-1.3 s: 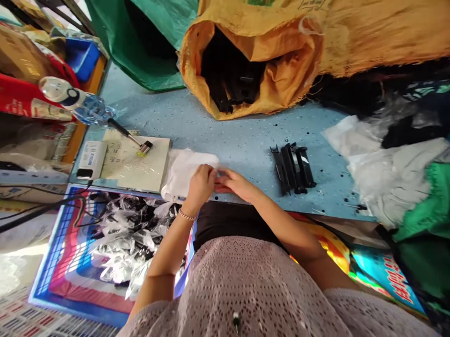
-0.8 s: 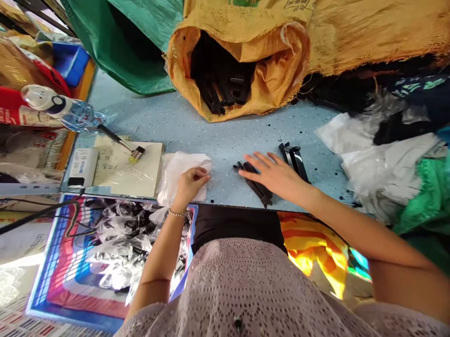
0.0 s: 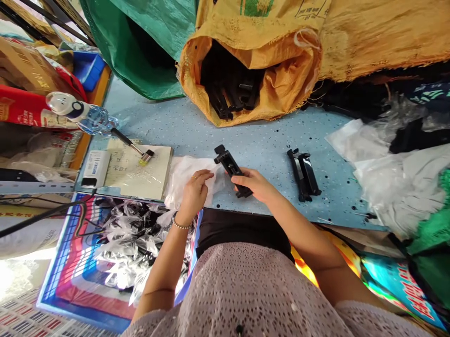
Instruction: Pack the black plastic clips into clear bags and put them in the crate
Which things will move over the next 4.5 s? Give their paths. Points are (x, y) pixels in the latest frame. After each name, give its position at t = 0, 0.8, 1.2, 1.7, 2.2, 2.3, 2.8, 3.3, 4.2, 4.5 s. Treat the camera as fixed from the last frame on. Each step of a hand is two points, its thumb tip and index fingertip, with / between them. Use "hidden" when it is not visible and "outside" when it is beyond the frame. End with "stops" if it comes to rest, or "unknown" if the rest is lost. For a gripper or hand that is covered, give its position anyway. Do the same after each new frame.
black plastic clip: (233, 171) (241, 178) (242, 184) (246, 176) (248, 170) (243, 171) (158, 237) hidden hidden hidden
black plastic clip: (304, 174) (304, 174) (304, 174) (304, 174) (304, 174) (304, 174) (304, 174) (304, 174) (202, 175) (212, 198)
clear plastic bag: (200, 177) (228, 169) (227, 168) (237, 161) (250, 160) (246, 160) (167, 236) hidden hidden hidden
left hand: (206, 184)/(214, 174) (226, 188)/(238, 173) (214, 169)/(218, 168) (230, 171)/(223, 156) (251, 194)/(236, 168) (251, 190)/(238, 167) (170, 233)/(170, 233) (206, 242)/(200, 241) (192, 185)/(192, 185) (183, 186)/(188, 168)
right hand: (231, 178)/(226, 175) (241, 182)/(237, 174) (247, 177)/(240, 181) (253, 173)/(247, 171) (263, 176)/(251, 167) (261, 184)/(251, 171) (227, 225)/(214, 225) (266, 189)/(259, 184) (209, 180)/(204, 181) (219, 200)/(216, 203)

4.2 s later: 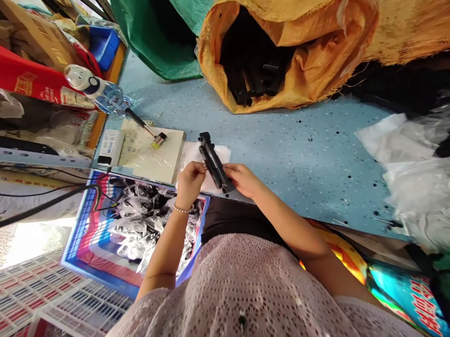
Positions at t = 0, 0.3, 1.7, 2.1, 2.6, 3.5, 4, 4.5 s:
black plastic clip: (214, 163) (223, 187) hidden hidden hidden hidden hidden hidden
black plastic clip: hidden hidden hidden hidden (278, 165) (334, 189) stops
black plastic clip: hidden hidden hidden hidden hidden hidden (273, 154) (282, 166)
left hand: (203, 172)/(203, 172) (194, 172)/(201, 154) (203, 224)/(198, 227) (249, 164)/(248, 158) (278, 160)/(273, 157) (280, 166)/(272, 151) (267, 148)/(261, 147) (284, 175)/(272, 150)
right hand: (221, 168)/(216, 169) (232, 189)/(227, 193) (256, 126)/(250, 125) (260, 91)/(261, 93) (281, 137)/(281, 146) (235, 93)/(243, 86) (265, 122)/(267, 142) (269, 95)/(274, 97)

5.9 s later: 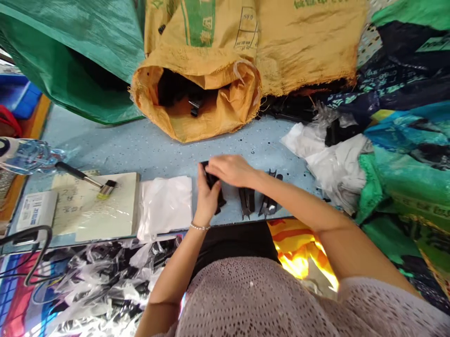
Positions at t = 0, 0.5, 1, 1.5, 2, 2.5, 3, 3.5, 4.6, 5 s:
black plastic clip: (213, 185) (233, 176) stops
black plastic clip: hidden hidden (212, 193) (205, 189) (218, 194) (221, 175) stops
black plastic clip: hidden hidden hidden hidden hidden (193, 169) (204, 202) (196, 201) (219, 235) (235, 188)
left hand: (222, 182)/(204, 165) (203, 174)/(207, 168) (205, 175)/(209, 173) (205, 175)/(205, 176) (221, 182)/(212, 169) (203, 180)/(179, 160) (201, 203)/(208, 181) (195, 190)/(203, 189) (209, 221)/(225, 229) (204, 221)/(202, 205)

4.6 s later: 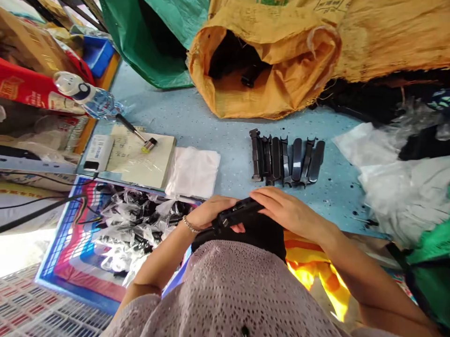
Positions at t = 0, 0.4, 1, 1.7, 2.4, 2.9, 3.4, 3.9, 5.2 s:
black plastic clip: (260, 155) (260, 155) (260, 155) (260, 155) (260, 155) (260, 155) (239, 157) (232, 158) (191, 194)
black plastic clip: (238, 213) (265, 174) (238, 175) (207, 162) (196, 179) hidden hidden hidden hidden
left hand: (233, 196)/(245, 209) (224, 196)/(227, 181) (206, 180)/(206, 182) (172, 180)/(183, 174) (213, 215)/(222, 193) (129, 236)/(120, 246) (172, 193)/(175, 185) (197, 175)/(187, 174) (173, 186)/(172, 161)
right hand: (262, 209)/(251, 195) (274, 186)/(267, 180) (243, 187)/(236, 182) (215, 171)/(213, 174) (209, 198)/(208, 197) (252, 165)/(263, 157) (249, 172)/(256, 156) (239, 167)/(239, 168) (209, 197)/(203, 204)

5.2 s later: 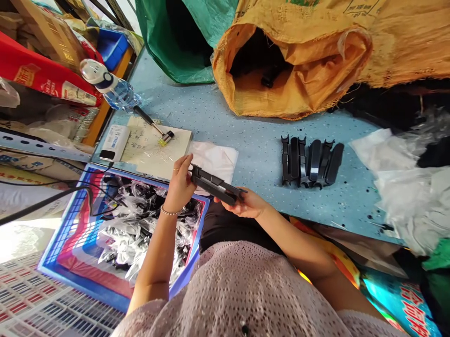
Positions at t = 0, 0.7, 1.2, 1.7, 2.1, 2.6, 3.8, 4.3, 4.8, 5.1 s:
black plastic clip: (313, 161) (313, 161) (313, 161) (313, 161) (313, 161) (313, 161) (313, 161) (313, 161) (287, 160) (256, 152)
black plastic clip: (290, 160) (290, 160) (273, 173) (248, 162) (232, 158) (230, 160) (228, 160) hidden hidden hidden
black plastic clip: (217, 185) (152, 235) hidden hidden hidden hidden hidden hidden hidden hidden
clear plastic bag: hidden hidden (211, 167) (211, 165) (210, 166) (211, 167) (227, 157) hidden hidden hidden
left hand: (189, 179)/(191, 154) (159, 244)/(164, 241) (179, 201)/(177, 206) (213, 170)/(207, 173) (210, 170)/(204, 172) (196, 168)/(196, 168) (225, 186)/(232, 169) unknown
right hand: (228, 191)/(220, 198) (280, 168)/(273, 159) (275, 167)/(269, 162) (249, 177)/(240, 176) (235, 168)/(233, 169) (231, 171)/(229, 171) (227, 192)/(225, 169) (302, 155)/(287, 146) (295, 163)/(288, 150) (257, 173)/(247, 172)

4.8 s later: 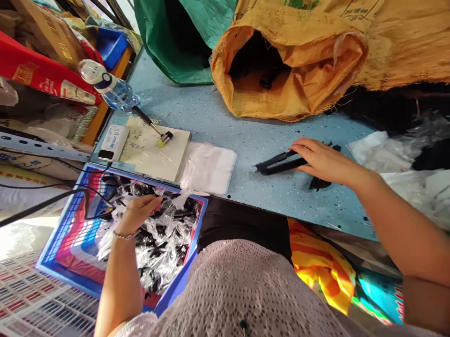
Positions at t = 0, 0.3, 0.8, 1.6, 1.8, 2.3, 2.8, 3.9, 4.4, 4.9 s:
black plastic clip: (324, 173) (324, 173) (324, 173) (324, 173) (324, 173) (324, 173) (308, 170) (233, 174) (204, 212) hidden
black plastic clip: (283, 162) (249, 155) (229, 158) (227, 163) (224, 164) hidden hidden hidden hidden hidden
clear plastic bag: (210, 168) (211, 168) (208, 167) (223, 162) (225, 159) hidden hidden hidden hidden hidden
clear plastic bag: hidden hidden hidden hidden hidden (210, 168) (210, 168) (213, 166) (217, 197) hidden
left hand: (168, 194)/(168, 201) (216, 168)/(212, 171) (192, 169)/(200, 167) (216, 185)/(229, 170) (228, 193)/(242, 178) unknown
right hand: (292, 164)/(285, 151) (254, 174)/(244, 172) (235, 172)/(232, 174) (232, 172)/(228, 173) (227, 185)/(228, 170) (301, 164)/(292, 154) (322, 168)/(313, 161) (237, 185)/(237, 174) (233, 216)/(219, 205) (243, 182)/(241, 179)

